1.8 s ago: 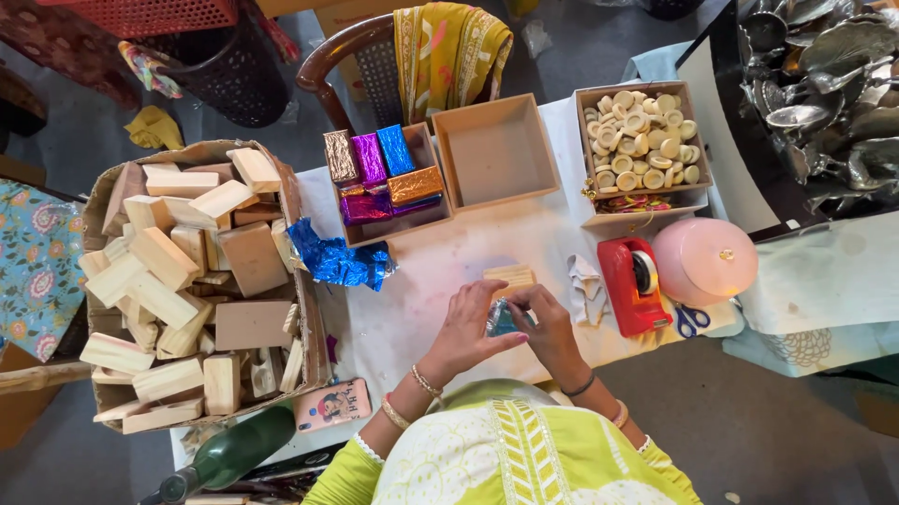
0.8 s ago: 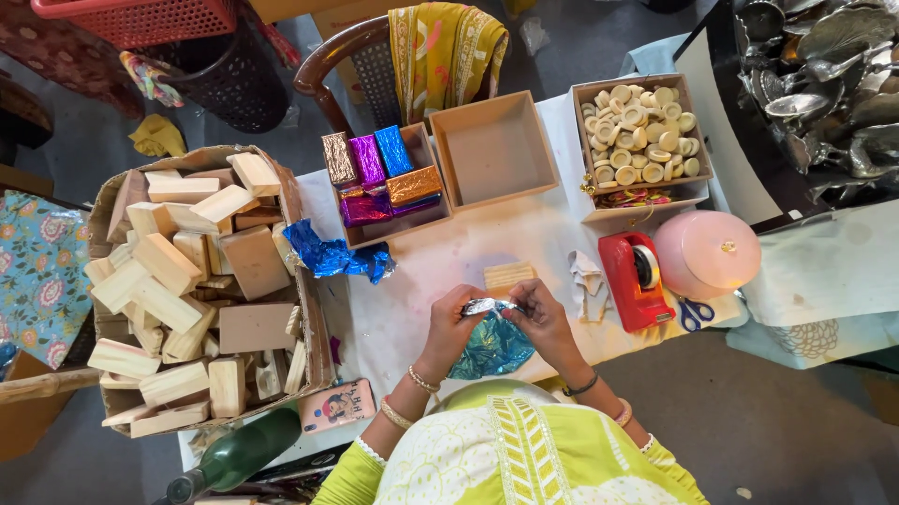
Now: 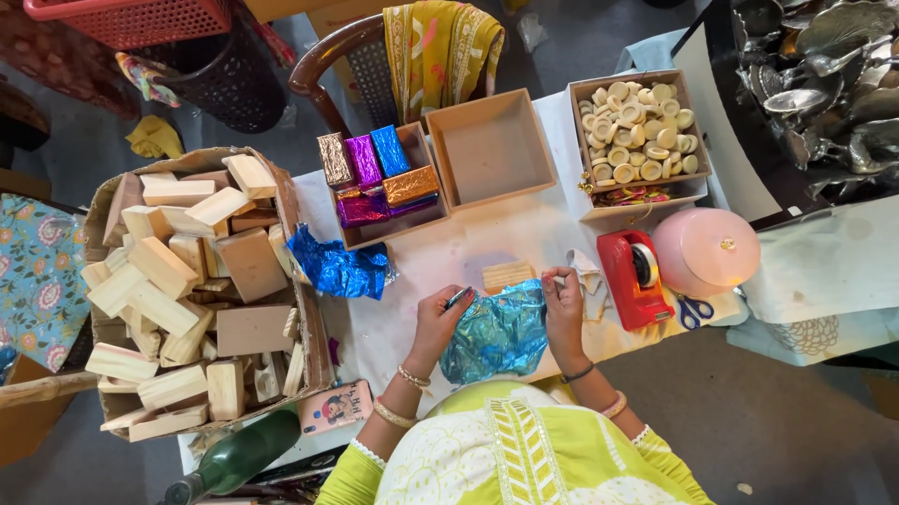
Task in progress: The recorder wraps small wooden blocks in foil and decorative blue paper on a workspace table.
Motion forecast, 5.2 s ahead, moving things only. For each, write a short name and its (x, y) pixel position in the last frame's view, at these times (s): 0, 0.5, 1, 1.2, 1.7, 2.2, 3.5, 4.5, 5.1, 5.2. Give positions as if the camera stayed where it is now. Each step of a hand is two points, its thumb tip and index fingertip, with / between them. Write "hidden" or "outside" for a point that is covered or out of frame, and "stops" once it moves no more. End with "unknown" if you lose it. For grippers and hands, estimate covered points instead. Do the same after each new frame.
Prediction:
light blue and silver foil sheet: (494, 332) (478, 316) (483, 309) (485, 303) (486, 302) (458, 317) (492, 347) (484, 330) (490, 322) (485, 316)
left hand: (471, 296)/(472, 305) (445, 302)/(432, 284) (466, 342)/(467, 321) (481, 355)/(482, 323) (467, 315)/(467, 309) (471, 326)/(471, 322) (469, 325)/(466, 329) (432, 304)/(436, 309) (449, 326)/(456, 306) (450, 325)/(453, 301)
right hand: (545, 277)/(547, 276) (519, 263)/(520, 260) (519, 281)/(521, 273) (521, 288)/(524, 279) (540, 298)/(543, 285) (493, 320)/(489, 291) (508, 307)/(504, 300) (530, 276)/(525, 287) (530, 273)/(526, 277) (528, 276)/(524, 273)

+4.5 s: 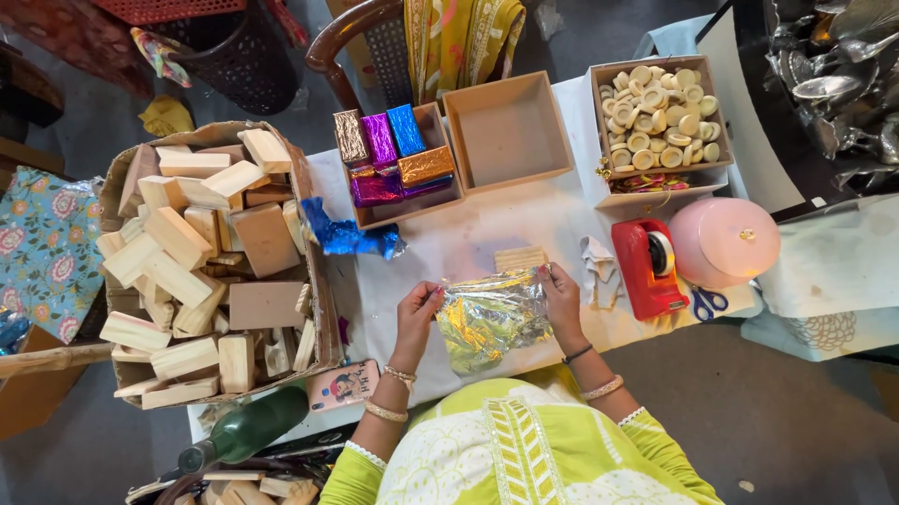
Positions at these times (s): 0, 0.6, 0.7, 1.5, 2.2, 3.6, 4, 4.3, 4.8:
light blue and silver foil sheet: (492, 320) (498, 312) (493, 306) (480, 300) stops
left hand: (441, 292)/(445, 297) (457, 315)/(465, 294) (458, 314)/(462, 290) (449, 332)/(433, 294) (473, 342)/(486, 304) (476, 328)/(499, 292) stops
right hand: (541, 267)/(535, 278) (540, 265)/(536, 269) (538, 268)/(534, 265) (521, 288)/(522, 285) (500, 331)/(499, 321) (499, 334)/(493, 329) (500, 338)/(492, 331) (494, 335)/(488, 332) (494, 345)/(500, 344)

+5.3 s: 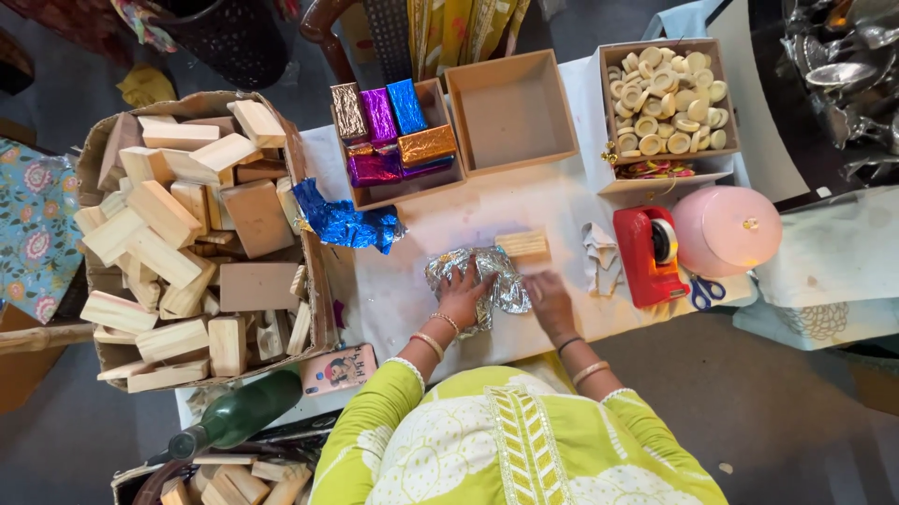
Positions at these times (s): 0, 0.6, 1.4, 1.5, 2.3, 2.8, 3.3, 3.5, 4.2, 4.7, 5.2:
small wooden block: (521, 244) (515, 255) (482, 251) (473, 257) (491, 274) (491, 276) (493, 273) (495, 273) hidden hidden hidden
left hand: (472, 312)/(498, 273) (490, 303)/(489, 286) (490, 303)/(505, 293) (487, 308)/(500, 298) (461, 314)/(474, 301) (465, 279)/(442, 257) (467, 262)/(465, 254) (469, 276)/(472, 269) (475, 290)/(482, 274) (477, 293)/(482, 280) (484, 305)/(484, 281)
right hand: (524, 284)/(528, 279) (517, 270)/(526, 243) (487, 268)/(486, 241) (484, 269)/(478, 247) (503, 287)/(491, 257) (504, 288)/(489, 260) (496, 286)/(500, 244) (504, 277)/(506, 233) (510, 281)/(510, 274) (519, 287)/(510, 276) (514, 312)/(517, 289)

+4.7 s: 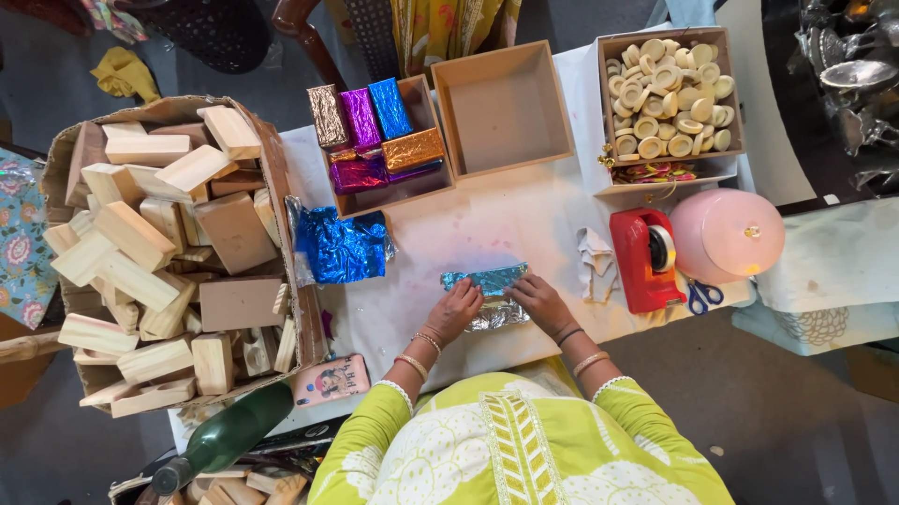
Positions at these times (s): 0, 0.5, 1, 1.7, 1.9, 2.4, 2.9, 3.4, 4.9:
light blue and silver foil sheet: (489, 295) (490, 292) (490, 282) (486, 279) (487, 278) (479, 276) (483, 274) (485, 274) (478, 272)
left hand: (472, 303)/(478, 289) (480, 316)/(480, 291) (488, 333)/(479, 294) (475, 286)/(470, 285) (470, 280)/(469, 279) (484, 303)/(495, 284) (476, 292)/(495, 271) (476, 292)/(496, 270) (470, 292)/(487, 271)
right hand: (516, 298)/(506, 287) (511, 325)/(514, 301) (520, 296)/(521, 288) (510, 277)/(510, 259) (509, 272)/(507, 260) (509, 267)/(505, 258) (507, 268)/(512, 256) (522, 271)/(530, 248) (671, 287)/(675, 285)

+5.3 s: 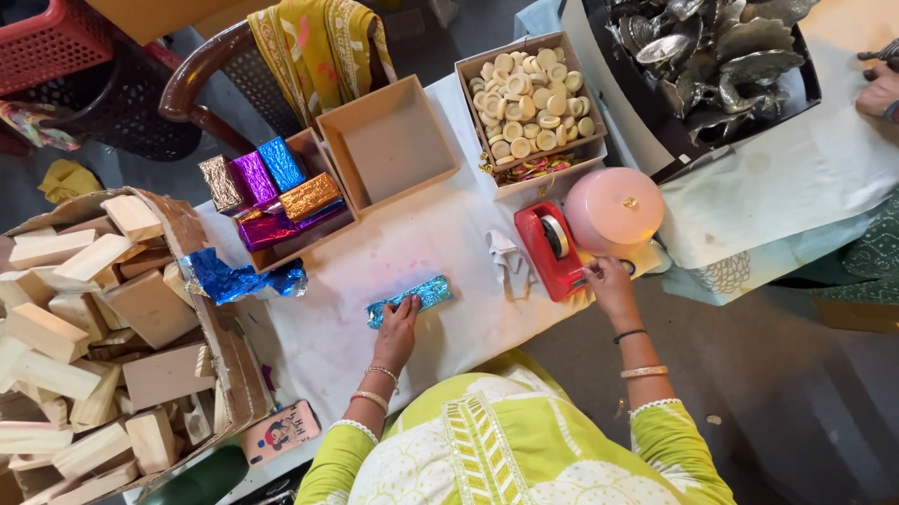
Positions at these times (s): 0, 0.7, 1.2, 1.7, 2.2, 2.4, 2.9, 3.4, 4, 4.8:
right hand: (582, 270)/(587, 267) (582, 275)/(586, 272) (581, 280)/(594, 276) (580, 283)/(587, 284) (483, 306)/(483, 303) (438, 297)/(439, 294) (421, 297)/(420, 294) (419, 295)/(419, 291) (418, 294)/(417, 282) (419, 282)/(427, 279)

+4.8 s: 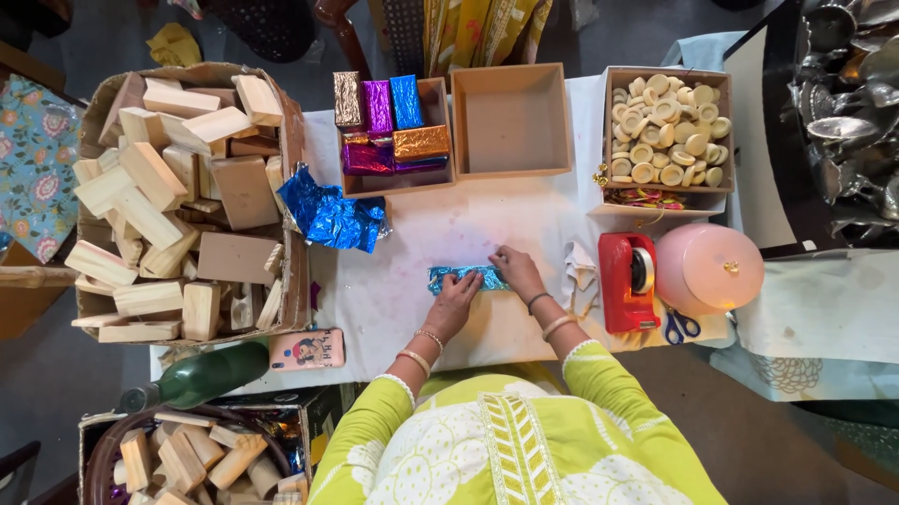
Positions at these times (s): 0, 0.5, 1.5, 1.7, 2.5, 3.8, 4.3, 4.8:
right hand: (489, 260)/(497, 260) (524, 293)/(528, 289) (488, 274)/(487, 264) (489, 275)/(488, 265) (490, 279)/(494, 276) (490, 275)/(492, 265) (540, 284)/(543, 277) (672, 326)/(673, 322)

